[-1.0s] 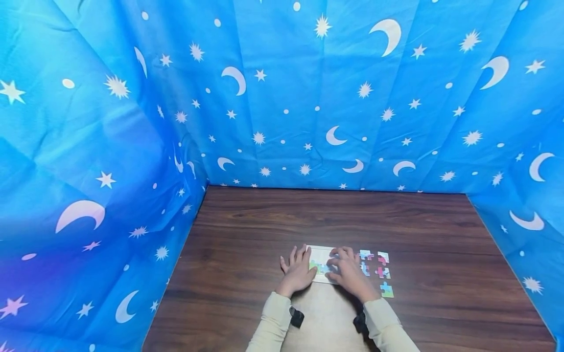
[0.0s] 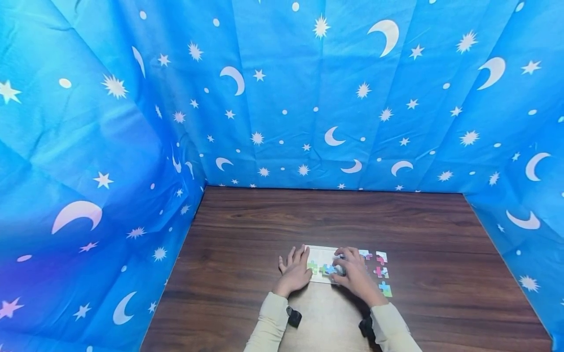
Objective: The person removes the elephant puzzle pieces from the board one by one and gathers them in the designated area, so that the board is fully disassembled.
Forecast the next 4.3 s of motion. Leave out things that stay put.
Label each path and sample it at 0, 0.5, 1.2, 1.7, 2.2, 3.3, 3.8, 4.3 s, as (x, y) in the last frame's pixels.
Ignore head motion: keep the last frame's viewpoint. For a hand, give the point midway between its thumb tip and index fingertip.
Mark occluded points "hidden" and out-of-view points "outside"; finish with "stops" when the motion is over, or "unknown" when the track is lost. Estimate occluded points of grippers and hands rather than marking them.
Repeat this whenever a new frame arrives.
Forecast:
blue and green puzzle piece: (328, 270) (354, 279) (367, 287) (367, 287) (367, 287) (367, 287) hidden hidden
green corner puzzle piece: (313, 267) (313, 267) (313, 267) (313, 267) (313, 267) (318, 267) (340, 272) (349, 283)
right hand: (335, 271) (361, 279) (372, 285) (355, 273) (327, 265) (323, 269) (346, 273) (355, 283)

